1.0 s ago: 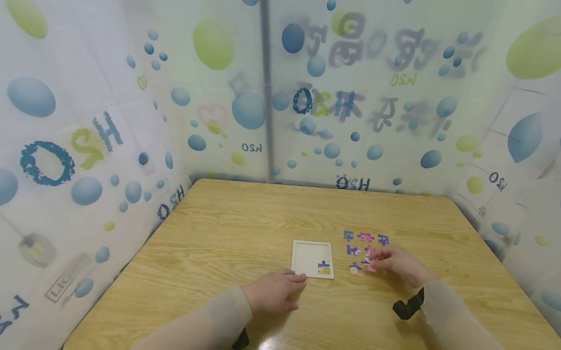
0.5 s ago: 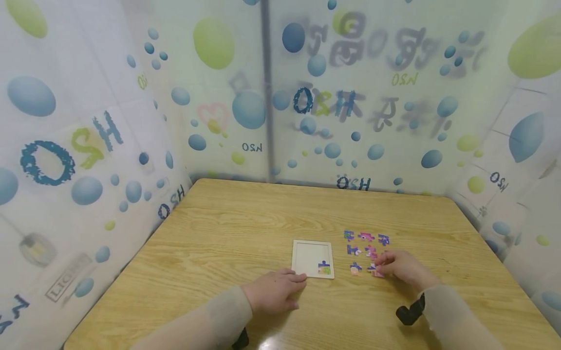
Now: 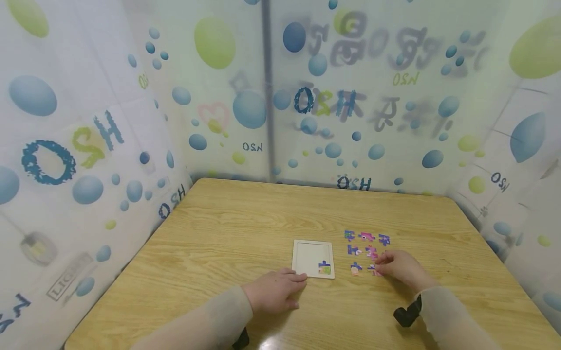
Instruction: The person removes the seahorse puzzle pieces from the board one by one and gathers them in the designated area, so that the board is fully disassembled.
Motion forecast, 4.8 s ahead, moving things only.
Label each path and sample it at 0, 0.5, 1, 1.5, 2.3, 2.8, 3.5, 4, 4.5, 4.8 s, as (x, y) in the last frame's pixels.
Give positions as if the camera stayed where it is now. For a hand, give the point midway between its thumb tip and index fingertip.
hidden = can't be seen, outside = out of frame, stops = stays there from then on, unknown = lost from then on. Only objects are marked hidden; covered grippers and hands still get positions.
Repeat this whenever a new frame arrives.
blue and yellow-green puzzle piece: (325, 267) (325, 267) (325, 267) (324, 267) (325, 266) (325, 266) (324, 266) (325, 266) (341, 262) (361, 262)
right hand: (371, 267) (345, 260) (319, 265) (317, 266) (318, 265) (317, 265) (319, 264) (320, 263) (336, 257) (356, 256)

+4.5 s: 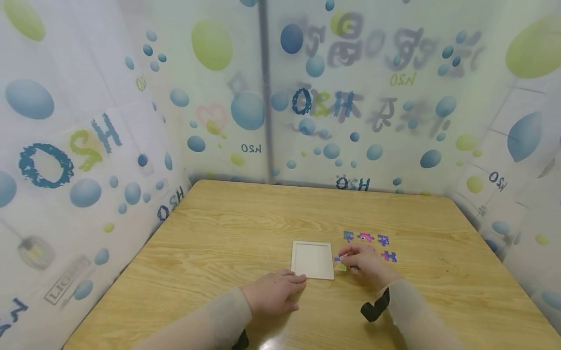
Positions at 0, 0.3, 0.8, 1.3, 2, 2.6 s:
blue and yellow-green puzzle piece: (340, 262) (360, 262) (386, 263) (396, 272) stops
right hand: (335, 258) (355, 256) (382, 259) (392, 266) stops

